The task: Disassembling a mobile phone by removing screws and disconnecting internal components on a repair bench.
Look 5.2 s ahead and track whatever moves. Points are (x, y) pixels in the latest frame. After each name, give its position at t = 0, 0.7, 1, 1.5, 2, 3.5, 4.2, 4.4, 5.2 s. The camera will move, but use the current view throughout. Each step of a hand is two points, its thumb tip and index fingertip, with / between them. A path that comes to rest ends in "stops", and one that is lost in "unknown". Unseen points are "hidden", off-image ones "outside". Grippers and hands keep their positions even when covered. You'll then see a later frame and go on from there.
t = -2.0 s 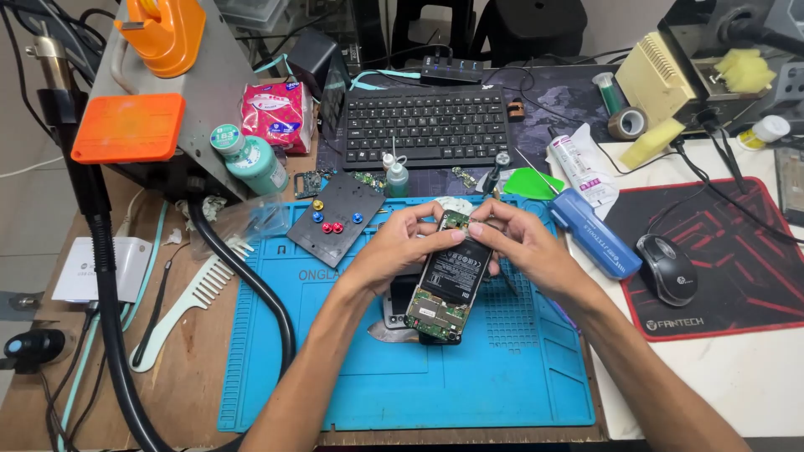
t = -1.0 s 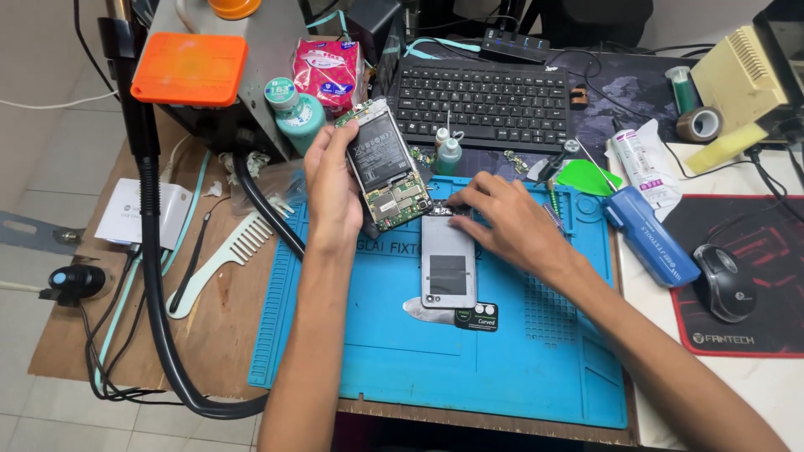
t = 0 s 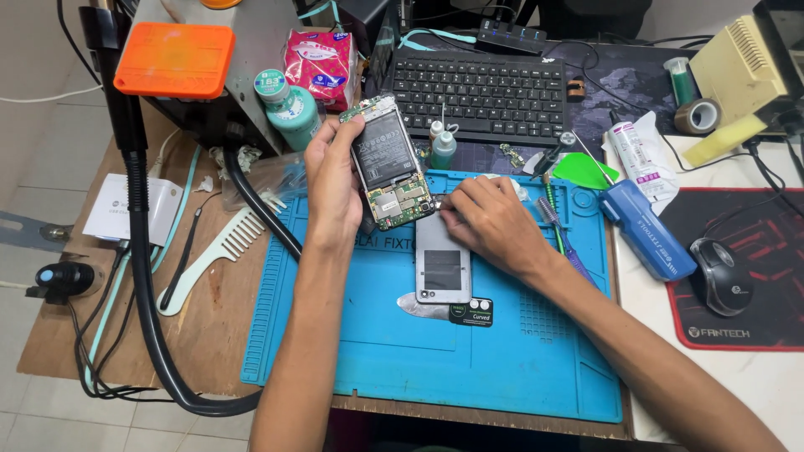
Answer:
left hand: (359, 119)/(355, 131) (364, 121)/(360, 134) stops

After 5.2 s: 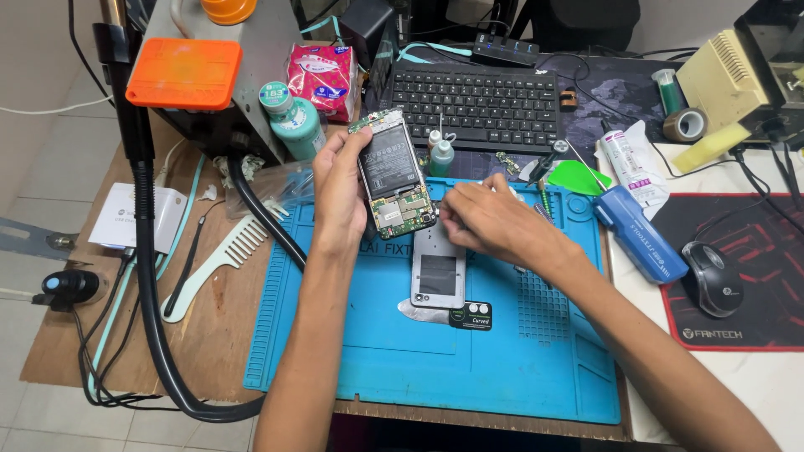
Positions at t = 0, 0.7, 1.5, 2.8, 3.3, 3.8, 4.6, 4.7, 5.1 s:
opened phone with exposed battery: (392, 173) (393, 175) (393, 176) (392, 175) (435, 191) (482, 226) (485, 237) (487, 239) (503, 245)
silver phone back cover: (438, 261) (438, 261) (438, 261) (429, 260) (459, 270) stops
small black speaker cover module: hidden hidden (450, 209) (438, 208) (515, 190) (527, 200) (593, 196) (588, 187) (536, 199)
left hand: (370, 129)/(364, 143) (368, 131)/(364, 145) (369, 133)/(365, 146) (369, 130)/(365, 145) (428, 144)/(421, 149) (484, 178)/(476, 184) (481, 180)/(476, 192) (487, 183)/(482, 195) (504, 192)/(500, 205)
right hand: (446, 225)/(456, 220) (441, 221)/(446, 215) (448, 219)/(452, 204) (444, 214)/(458, 212) (536, 196)/(524, 184) (533, 215)/(538, 187) (591, 199)/(579, 191) (584, 193)/(571, 180) (549, 212)/(554, 195)

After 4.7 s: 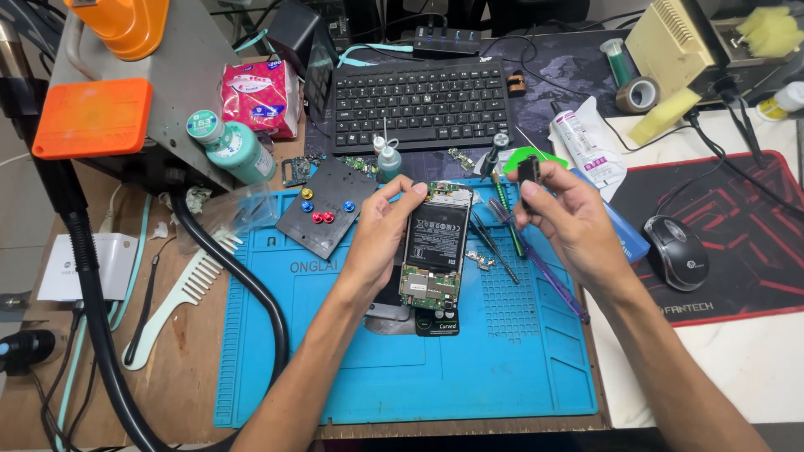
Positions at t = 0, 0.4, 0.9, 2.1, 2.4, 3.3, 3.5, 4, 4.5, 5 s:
opened phone with exposed battery: (435, 246) (448, 251) (450, 254) (452, 264) (453, 270) (465, 270) (465, 276) (472, 284) (472, 280) (460, 265)
small black speaker cover module: (529, 180) (477, 199) (471, 203) (471, 212) (471, 219) (478, 221) (475, 225) (481, 227) (481, 222) (461, 212)
left hand: (427, 188)/(424, 201) (443, 196)/(441, 211) (449, 201)/(454, 205) (458, 211)/(464, 210) (457, 216)/(462, 218) (471, 215)/(468, 224) (469, 219)/(465, 241) (474, 221)/(477, 242) (474, 219)/(480, 226) (467, 209)/(469, 219)
right hand: (525, 186)/(513, 174) (492, 211)/(494, 193) (490, 216)/(486, 192) (482, 223)/(475, 200) (492, 216)/(485, 224) (491, 225)/(494, 228) (492, 223)/(494, 235) (501, 228)/(485, 248) (498, 219)/(499, 254) (523, 182)/(518, 170)

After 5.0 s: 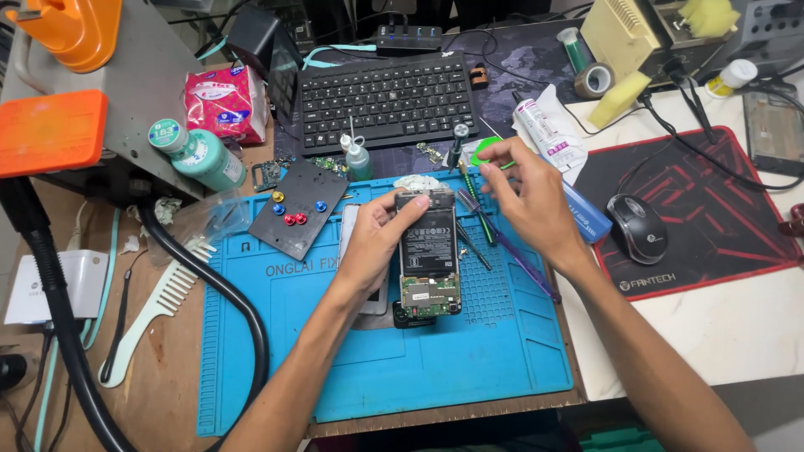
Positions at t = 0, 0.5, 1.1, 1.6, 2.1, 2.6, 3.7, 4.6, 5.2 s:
opened phone with exposed battery: (428, 251) (367, 222) (313, 200) (282, 194) (390, 221) (440, 189) (441, 191) (447, 190) (441, 197)
small black speaker cover module: (426, 200) (359, 166) (291, 149) (256, 144) (375, 169) (428, 138) (427, 142) (431, 140) (424, 147)
black precision screwdriver with silver cap: (456, 148) (454, 152) (449, 142) (392, 191) (430, 209) (473, 189) (473, 185) (479, 183) (473, 187)
left hand: (431, 196)/(434, 206) (357, 169)/(362, 171) (290, 145)/(299, 145) (252, 142)/(262, 142) (378, 171)/(381, 172) (326, 209)/(331, 214) (331, 235)/(345, 250) (319, 230)/(349, 242) (340, 253)/(339, 252)
right hand: (485, 167)/(480, 156) (443, 171)/(453, 158) (434, 164)/(440, 156) (384, 209)/(379, 193) (400, 216)/(409, 220) (446, 181)/(450, 183) (443, 178)/(450, 180) (446, 174)/(454, 174) (442, 183)/(450, 186)

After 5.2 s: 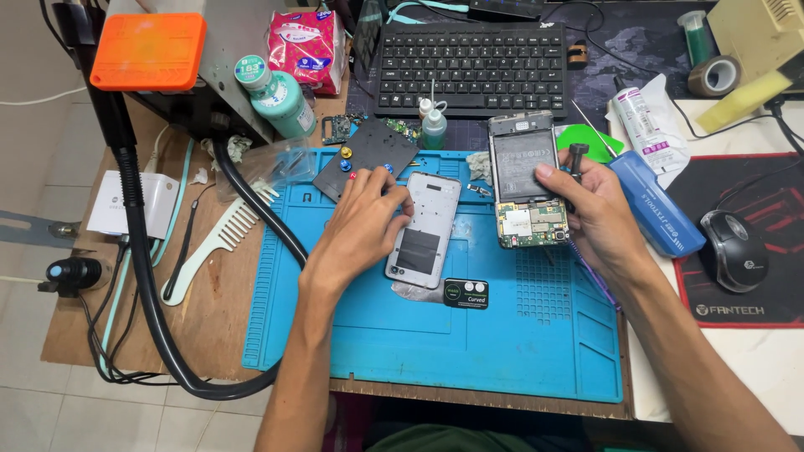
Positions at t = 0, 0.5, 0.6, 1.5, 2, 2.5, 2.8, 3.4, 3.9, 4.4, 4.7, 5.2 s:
opened phone with exposed battery: (528, 180) (531, 184) (530, 183) (537, 176) (538, 176) (537, 176) (537, 177) (544, 173) (539, 157) (515, 176) (518, 188) (523, 195)
small black speaker cover module: (521, 123) (524, 126) (524, 124) (534, 118) (534, 118) (532, 119) (532, 119) (540, 113) (541, 97) (523, 121) (530, 134) (539, 140)
black precision screwdriver with silver cap: (574, 175) (580, 178) (580, 177) (587, 173) (588, 173) (587, 172) (587, 172) (594, 168) (594, 159) (607, 151) (637, 133) (613, 146)
left hand: (402, 220)/(402, 219) (414, 222)/(406, 221) (412, 220)/(404, 219) (415, 224)/(408, 219) (419, 218)/(414, 219) (427, 223)/(425, 215) (429, 216)/(426, 216) (443, 195)/(437, 199) (538, 144)/(540, 149) (507, 143)/(510, 154) (508, 153)/(514, 166) (520, 159)/(526, 172)
right hand: (534, 164)/(540, 170) (534, 165)/(537, 172) (537, 165)/(540, 172) (546, 160)/(551, 166) (546, 161)/(549, 167) (544, 161)/(549, 168) (543, 160)/(549, 166) (550, 152)/(552, 160) (549, 144)/(551, 154) (607, 145)/(600, 106) (634, 136)/(660, 120) (606, 148)/(634, 133)

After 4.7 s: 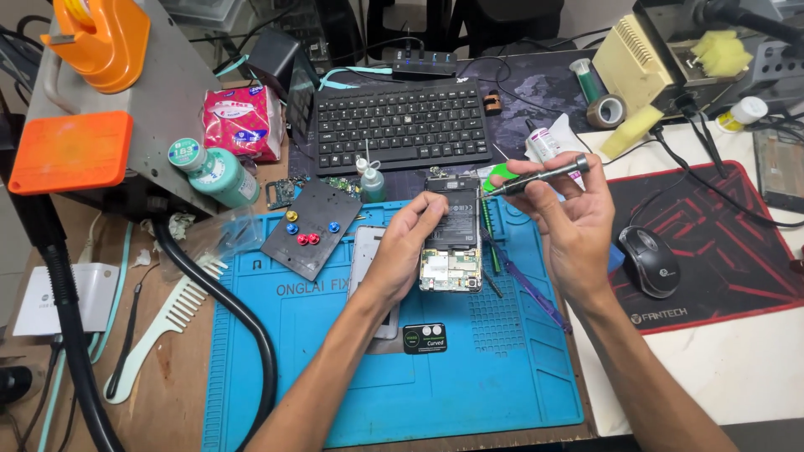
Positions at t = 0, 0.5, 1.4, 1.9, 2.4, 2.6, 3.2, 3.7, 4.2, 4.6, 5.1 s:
black precision screwdriver with silver cap: (535, 177) (517, 192) (516, 191) (518, 191) (523, 192) (519, 188) (514, 194) (534, 188) (533, 194) (529, 200) (534, 193)
left hand: (436, 202)/(444, 213) (446, 207)/(454, 218) (455, 214)/(456, 212) (455, 215)/(458, 216) (461, 220)/(462, 221) (459, 218)/(461, 221) (465, 221)/(466, 222) (470, 225)/(465, 217) (470, 229)/(465, 219) (468, 224)/(462, 216) (473, 229)/(466, 209)
right hand: (532, 181)/(552, 165) (511, 195)/(531, 178) (509, 194)/(528, 177) (510, 192)/(531, 177) (515, 190)/(537, 178) (513, 188)/(530, 173) (504, 198)/(517, 181) (539, 182)/(544, 169) (531, 196)/(543, 178) (515, 204)/(536, 189) (528, 195)/(543, 180)

